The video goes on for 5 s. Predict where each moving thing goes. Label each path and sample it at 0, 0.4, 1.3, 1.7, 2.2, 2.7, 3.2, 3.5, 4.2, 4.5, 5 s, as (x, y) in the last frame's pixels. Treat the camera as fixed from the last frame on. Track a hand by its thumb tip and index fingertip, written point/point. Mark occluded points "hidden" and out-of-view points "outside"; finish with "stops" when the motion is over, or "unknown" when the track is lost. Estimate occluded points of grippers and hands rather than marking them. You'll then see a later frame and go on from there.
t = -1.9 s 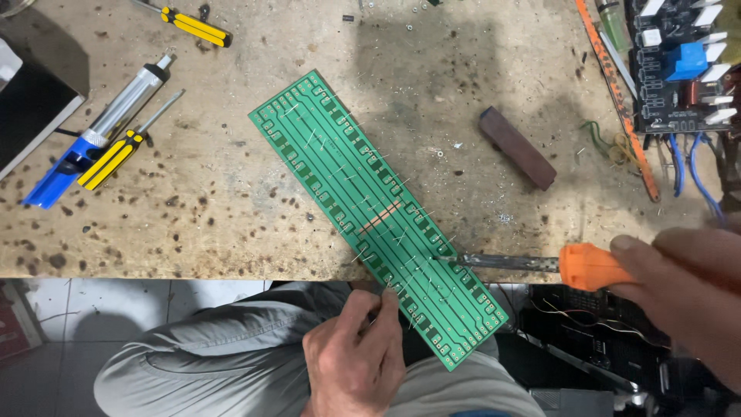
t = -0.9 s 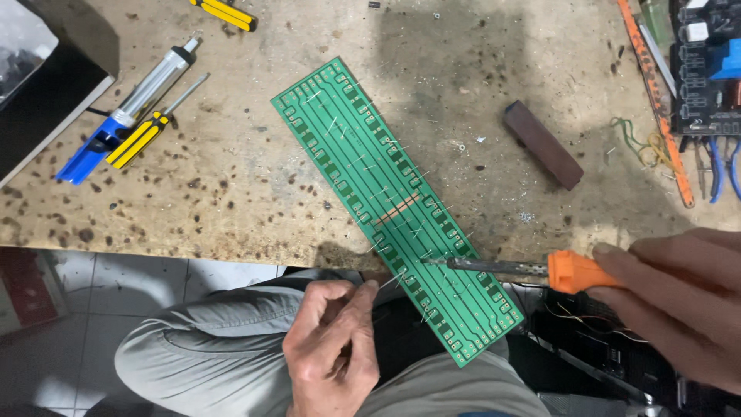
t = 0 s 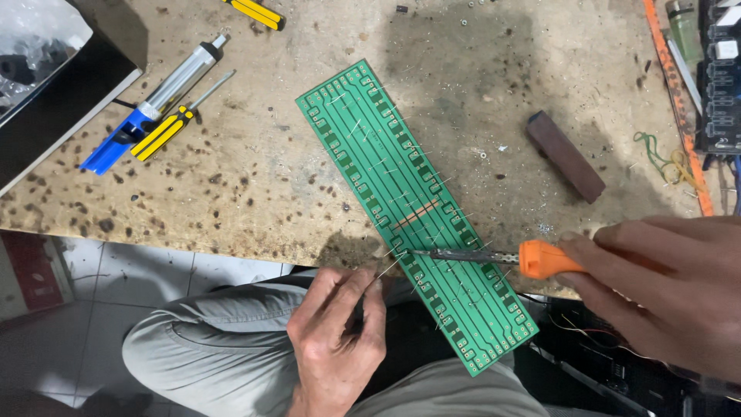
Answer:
orange-handled soldering iron: (534, 259) (532, 259) (530, 250) (524, 247) (524, 247) (524, 247) (532, 244) (535, 246) (523, 245) (523, 244) (532, 243)
thin silver solder wire: (386, 270) (387, 269) (375, 265) (381, 260) (380, 261) (380, 260) (379, 269) (386, 264) (385, 253) stops
left hand: (374, 278)/(377, 274) (378, 277)/(381, 271) (366, 269)/(371, 264) (369, 266)/(374, 260) (373, 262)/(378, 251) (367, 267)/(375, 259) (371, 272)/(375, 267) (374, 269)/(381, 262) (375, 260)/(382, 249) stops
right hand: (565, 279)/(561, 247) (563, 281)/(563, 246) (563, 273)/(564, 239) (554, 264)/(554, 235) (555, 262)/(554, 235) (549, 263)/(556, 232) (562, 261)/(568, 232) (562, 265)/(570, 234) (556, 266)/(556, 234) (553, 266)/(556, 232) (560, 260)/(566, 232)

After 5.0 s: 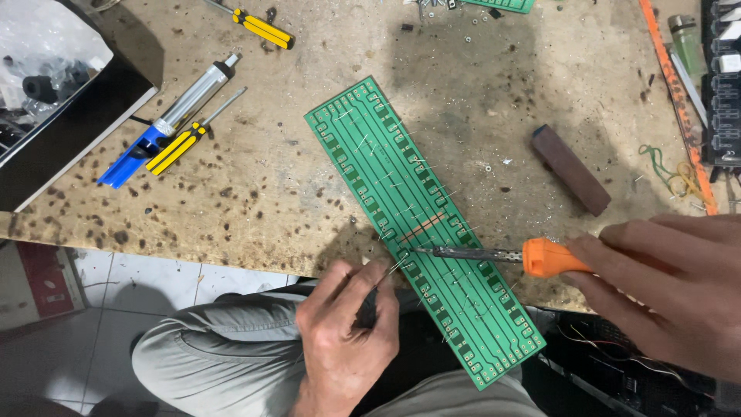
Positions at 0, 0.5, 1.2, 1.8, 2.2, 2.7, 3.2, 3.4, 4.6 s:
orange-handled soldering iron: (537, 257) (543, 256) (540, 258) (529, 284) (524, 292) (542, 288) (536, 280) (534, 280) (544, 276)
thin silver solder wire: (391, 270) (396, 265) (398, 260) (400, 261) (367, 278) (368, 276) (381, 273) stops
left hand: (382, 274)/(387, 265) (393, 263)/(395, 244) (394, 260)/(402, 238) (397, 259)/(404, 237) (357, 282)/(365, 268) (359, 285)/(360, 268) (380, 268)/(383, 247) (381, 269)/(381, 246) (377, 269)/(373, 253)
right hand: (566, 274)/(571, 246) (575, 279)/(578, 245) (573, 278)/(578, 244) (597, 297)/(571, 271) (565, 288)/(600, 316) (582, 307)/(590, 277) (577, 305)/(580, 269) (576, 302)/(577, 268) (581, 308)/(592, 270)

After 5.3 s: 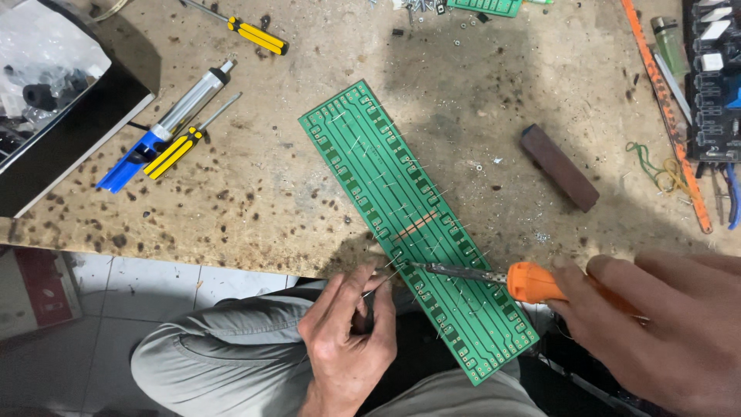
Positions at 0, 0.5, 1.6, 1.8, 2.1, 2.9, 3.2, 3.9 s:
orange-handled soldering iron: (523, 281) (522, 280) (503, 235) (512, 252) (549, 234) (596, 270) (606, 271) (577, 264)
thin silver solder wire: (380, 284) (382, 282) (497, 295) (501, 294) (496, 291) (418, 270) (417, 271) (406, 270)
left hand: (379, 280)/(374, 265) (382, 275)/(378, 262) (488, 300)/(482, 290) (491, 301)/(484, 290) (485, 308)/(483, 296) (397, 286)/(400, 286) (393, 286)/(396, 285) (386, 286)/(387, 281)
right hand: (555, 301)/(562, 272) (556, 301)/(562, 268) (513, 286)/(526, 276) (506, 300)/(511, 292) (512, 287)/(513, 279) (636, 298)/(624, 248) (646, 301)/(636, 250) (615, 292)/(607, 244)

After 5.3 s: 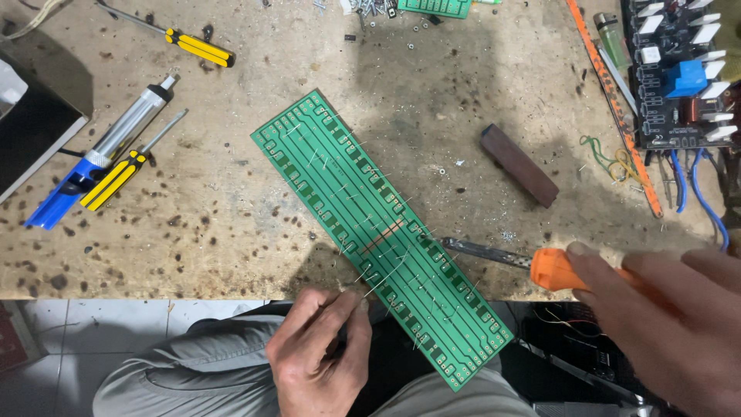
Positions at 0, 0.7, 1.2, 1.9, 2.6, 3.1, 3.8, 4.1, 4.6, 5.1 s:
orange-handled soldering iron: (546, 268) (539, 267) (551, 263) (528, 254) (528, 255) (527, 253) (537, 255) (529, 251) (531, 249) (549, 260)
thin silver solder wire: (377, 284) (378, 281) (374, 278) (375, 266) (376, 264) (377, 263) (379, 264) (379, 262) (378, 262) (386, 271)
left hand: (359, 298)/(363, 298) (363, 292)/(367, 294) (356, 293)/(359, 289) (360, 279)/(363, 280) (361, 276)/(364, 278) (363, 275)/(365, 273) (363, 278)/(367, 276) (361, 275)/(366, 271) (365, 276)/(365, 271) (371, 283)/(376, 282)
right hand: (585, 285)/(578, 251) (584, 301)/(564, 244) (587, 281)/(577, 244) (561, 279)/(556, 237) (567, 284)/(558, 238) (564, 286)/(567, 243) (576, 280)/(568, 237) (563, 281)/(555, 230) (568, 277)/(562, 234) (585, 286)/(577, 238)

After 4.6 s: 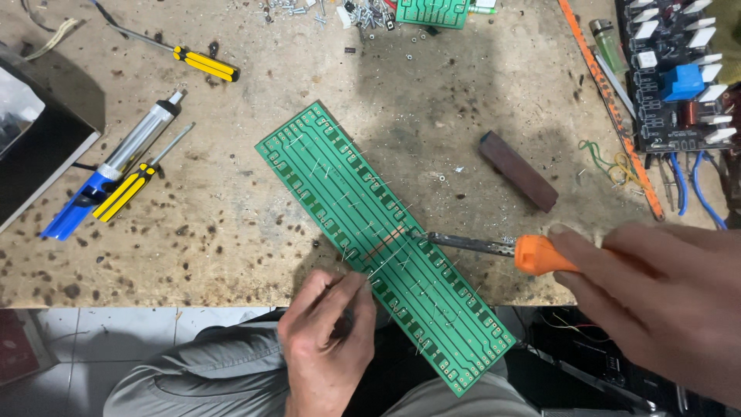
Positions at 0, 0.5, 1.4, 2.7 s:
orange-handled soldering iron: (529, 254) (548, 264) (539, 264) (528, 270)
left hand: (366, 282)/(366, 277) (372, 289)/(376, 288) (376, 280)/(380, 284) (370, 290)/(372, 290)
right hand: (566, 281)/(559, 238) (584, 290)/(574, 242) (577, 287)/(564, 241) (571, 308)/(548, 249)

